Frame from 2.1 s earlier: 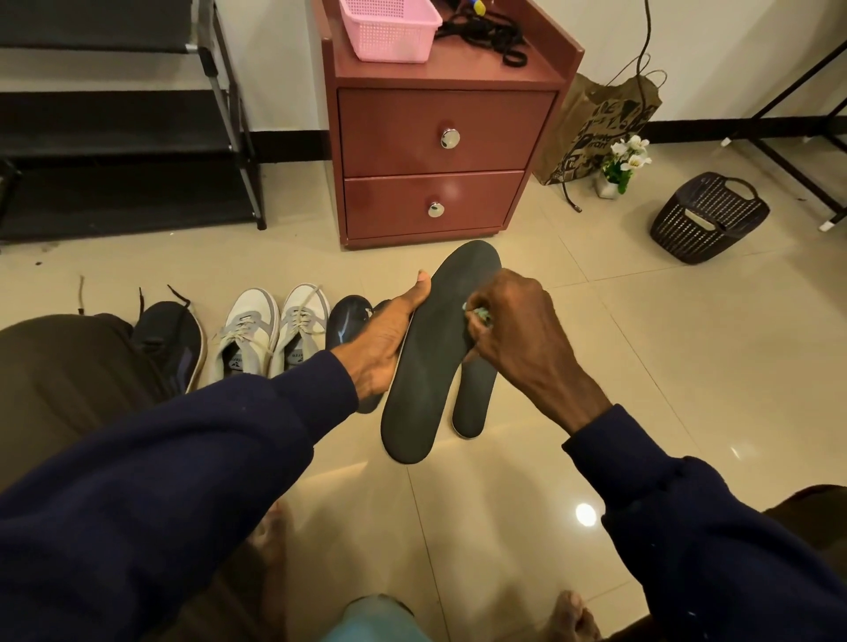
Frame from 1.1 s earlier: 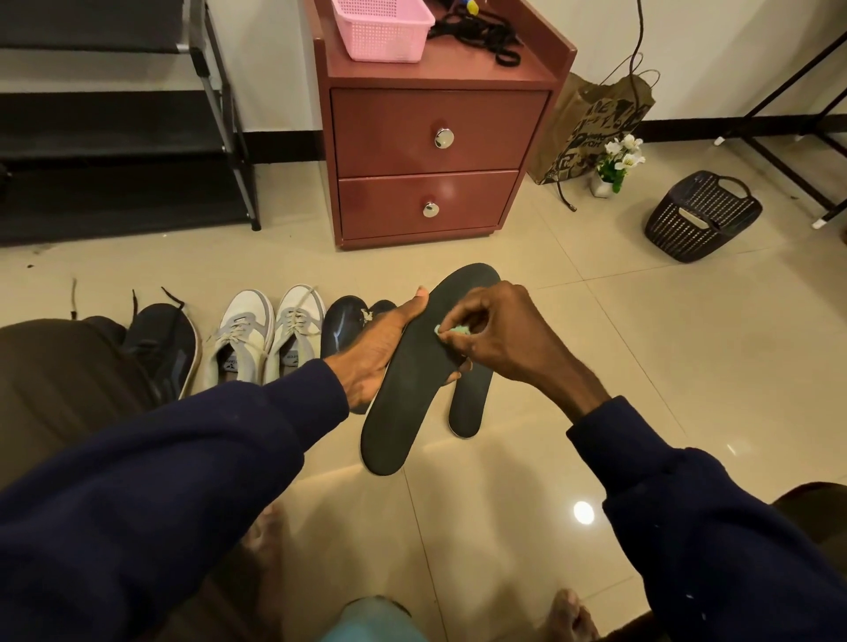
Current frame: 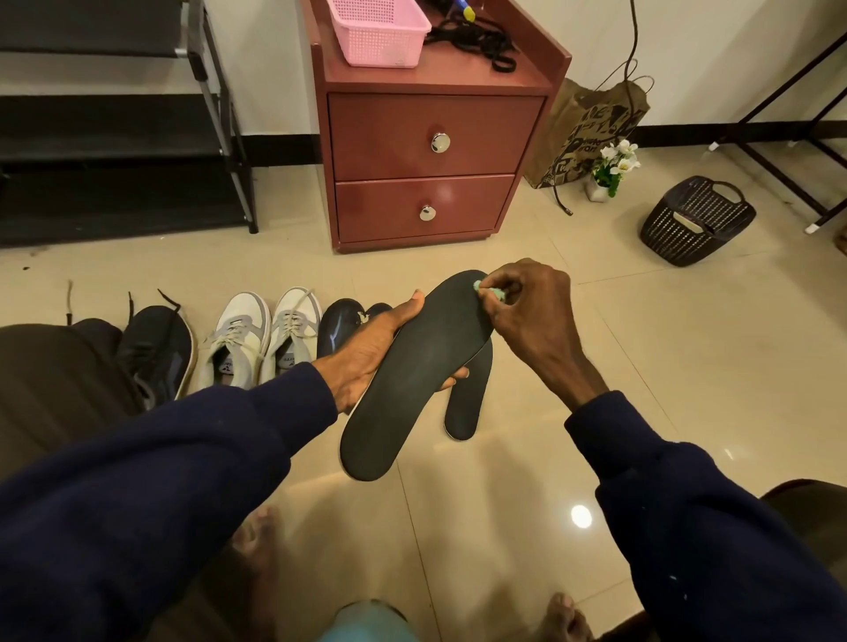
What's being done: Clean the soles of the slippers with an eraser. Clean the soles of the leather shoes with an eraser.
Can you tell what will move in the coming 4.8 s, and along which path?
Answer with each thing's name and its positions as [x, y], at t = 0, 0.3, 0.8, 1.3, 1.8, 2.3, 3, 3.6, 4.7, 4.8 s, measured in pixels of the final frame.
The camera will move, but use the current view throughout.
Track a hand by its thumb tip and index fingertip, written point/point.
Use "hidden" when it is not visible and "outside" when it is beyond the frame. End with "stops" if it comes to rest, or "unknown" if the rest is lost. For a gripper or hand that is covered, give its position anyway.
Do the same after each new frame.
plain dark grey insole: [416, 371] [421, 369] [416, 371] [419, 339] [414, 308] [414, 347] [432, 363] [430, 364] [418, 338] [401, 304]
plain dark grey insole: [468, 393] [468, 393] [468, 393] [468, 393] [468, 393] [468, 393] [468, 393] [468, 393] [491, 277] [499, 200]
small green eraser: [491, 291] [511, 281] [466, 290] [432, 317] [410, 330] [478, 331] [468, 373] [488, 384] hidden hidden
left hand: [426, 300]/[460, 342] [427, 296]/[464, 339] [423, 295]/[461, 332] [407, 270]/[444, 301] [392, 256]/[428, 285] [398, 300]/[422, 321] [421, 338]/[429, 343] [418, 370]/[405, 348] [412, 381]/[397, 372] [392, 351]/[376, 342]
right hand: [474, 299]/[475, 294] [501, 276]/[503, 274] [451, 297]/[455, 286] [421, 320]/[421, 311] [402, 344]/[400, 336] [476, 323]/[481, 321] [467, 363]/[471, 361] [491, 379]/[485, 369] [476, 368]/[486, 371] [472, 334]/[484, 338]

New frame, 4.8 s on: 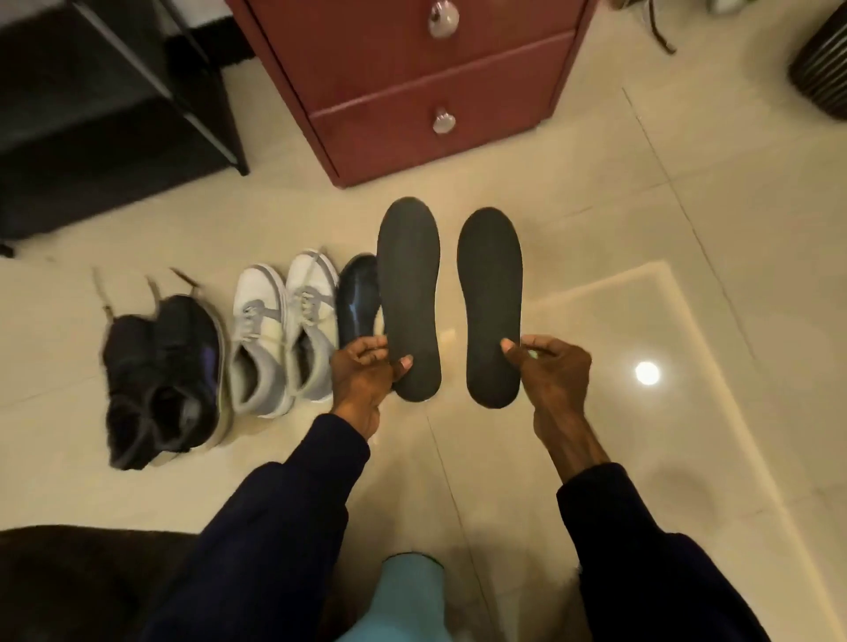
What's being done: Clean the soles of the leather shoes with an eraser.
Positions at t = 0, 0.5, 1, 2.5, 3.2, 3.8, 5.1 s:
plain dark grey insole: [410, 298] [69, 188] outside outside outside outside hidden
plain dark grey insole: [491, 306] outside outside outside outside outside hidden
small green eraser: hidden [277, 227] hidden outside outside outside [409, 309]
torn black insole with blue stripe: [389, 324] [389, 324] [389, 324] [389, 324] [389, 324] [389, 324] [396, 309]
left hand: [403, 364]/[386, 347] [121, 293]/[102, 279] outside outside outside outside [385, 338]/[372, 326]
right hand: [497, 341]/[514, 341] [221, 224]/[251, 217] outside outside outside outside [398, 308]/[406, 301]

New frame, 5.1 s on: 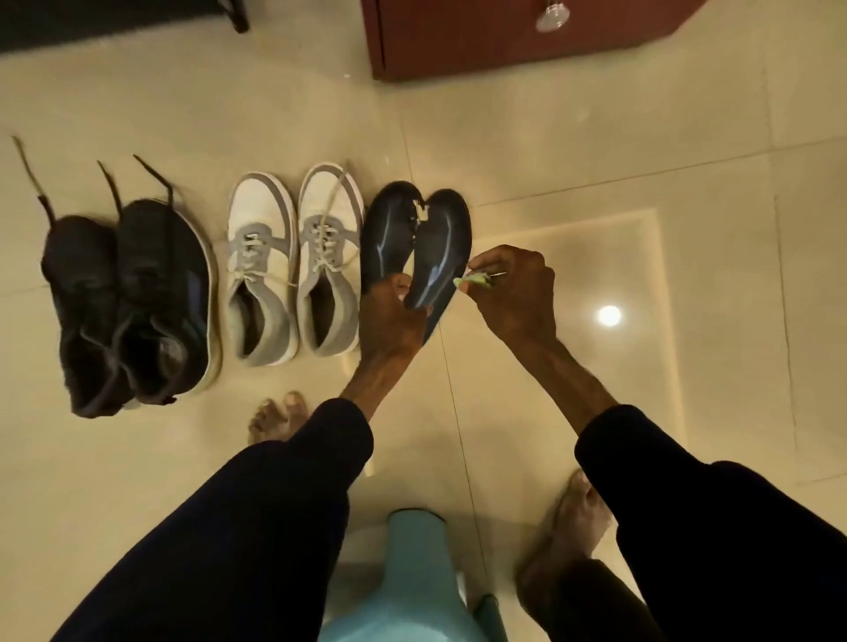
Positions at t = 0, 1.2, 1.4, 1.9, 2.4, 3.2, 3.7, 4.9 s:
small green eraser: [474, 279] [548, 259] [582, 286] [753, 262] outside [692, 594] [763, 498] [780, 498]
torn black insole with blue stripe: [438, 262] [577, 230] [611, 234] [772, 262] hidden outside outside [771, 582]
left hand: [431, 303]/[414, 285] [532, 192]/[566, 207] [576, 187]/[617, 204] [719, 127]/[783, 180] outside outside [784, 354]/[796, 364] [753, 407]/[772, 417]
right hand: [461, 276]/[472, 268] [550, 260]/[561, 243] [584, 284]/[587, 280] [747, 268]/[750, 261] outside [670, 588]/[674, 583] [714, 496]/[725, 488] [728, 498]/[745, 488]

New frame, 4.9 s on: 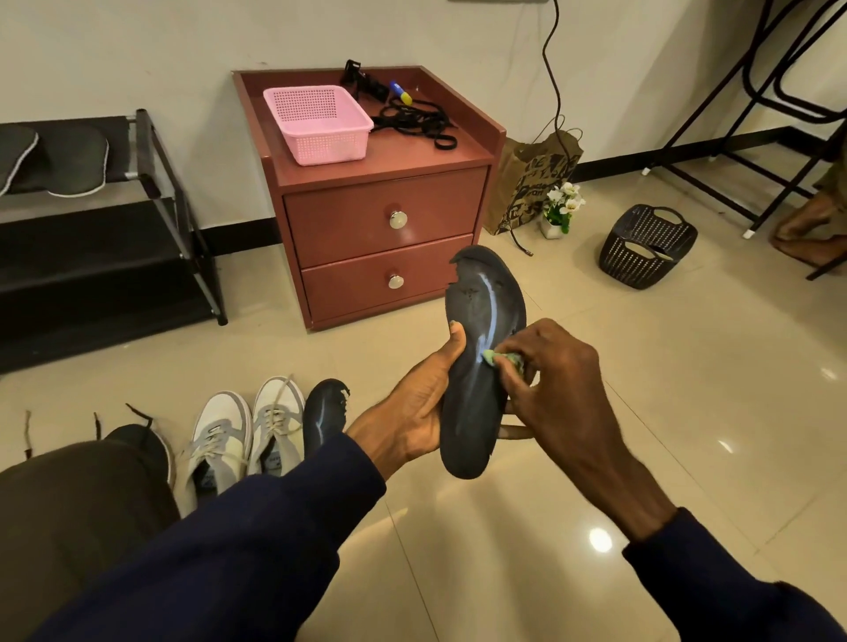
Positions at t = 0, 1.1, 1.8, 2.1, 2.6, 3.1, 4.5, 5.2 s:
small green eraser: [500, 359] [499, 370] [464, 420] [463, 412] [466, 414] [499, 377] [483, 375] [481, 360]
torn black insole with blue stripe: [479, 360] [474, 384] [470, 388] [472, 378] [476, 378] [471, 376] [472, 369] [470, 357]
left hand: [460, 321]/[502, 347] [455, 354]/[491, 378] [458, 366]/[493, 392] [457, 360]/[491, 377] [460, 356]/[493, 378] [455, 353]/[489, 375] [458, 350]/[492, 367] [457, 344]/[490, 351]
right hand: [486, 372]/[488, 363] [492, 383]/[496, 364] [463, 413]/[459, 401] [455, 416]/[454, 403] [465, 413]/[461, 400] [494, 390]/[496, 375] [468, 382]/[474, 369] [477, 369]/[480, 350]

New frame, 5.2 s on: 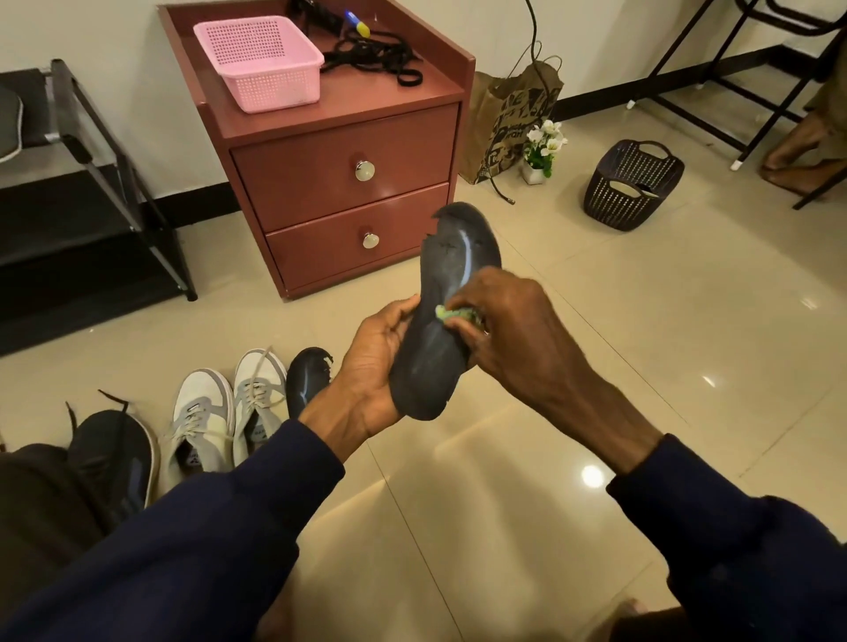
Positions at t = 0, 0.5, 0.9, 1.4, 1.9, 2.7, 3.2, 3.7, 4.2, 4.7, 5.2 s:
small green eraser: [455, 314] [471, 277] [475, 304] [449, 333] [434, 374] [444, 368] [465, 336] [498, 299] [487, 309] [440, 367] [463, 352]
torn black insole with blue stripe: [443, 311] [458, 283] [463, 294] [456, 293] [457, 304] [460, 311] [457, 318] [459, 328] [455, 338] [452, 326] [449, 328]
left hand: [429, 299]/[464, 303] [438, 285]/[468, 292] [444, 293]/[472, 302] [433, 296]/[463, 308] [434, 306]/[463, 321] [432, 309]/[462, 322] [436, 306]/[469, 327] [437, 307]/[474, 332] [436, 307]/[474, 332] [431, 308]/[468, 326] [427, 308]/[464, 325]
right hand: [452, 323]/[454, 303] [469, 288]/[476, 268] [474, 313]/[479, 296] [438, 358]/[434, 344] [428, 380]/[426, 380] [439, 376]/[433, 364] [466, 337]/[467, 318] [493, 305]/[497, 291] [469, 332]/[467, 317] [434, 374]/[431, 361] [466, 351]/[464, 338]

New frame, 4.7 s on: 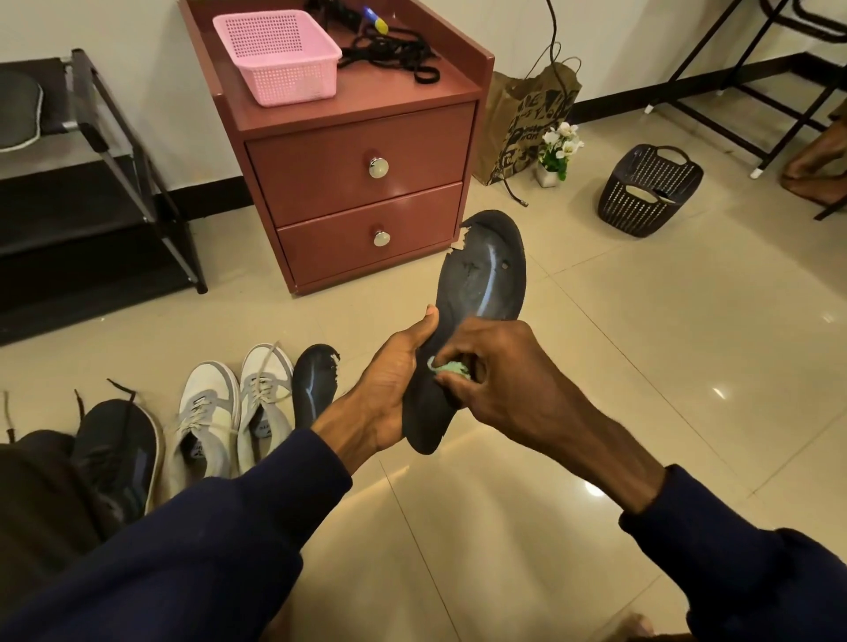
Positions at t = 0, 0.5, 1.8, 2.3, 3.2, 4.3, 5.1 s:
small green eraser: [450, 368] [474, 353] [498, 315] [459, 353] [453, 380] stops
left hand: [442, 308]/[480, 327] [438, 307]/[475, 326] [446, 306]/[479, 323] [442, 309]/[479, 330] [430, 298]/[471, 320] [438, 306]/[473, 330] [450, 319]/[481, 345]
right hand: [444, 375]/[440, 362] [476, 352]/[475, 339] [496, 316]/[496, 313] [447, 368]/[443, 359] [439, 386]/[437, 380] [454, 377]/[450, 365] [456, 378]/[453, 370]

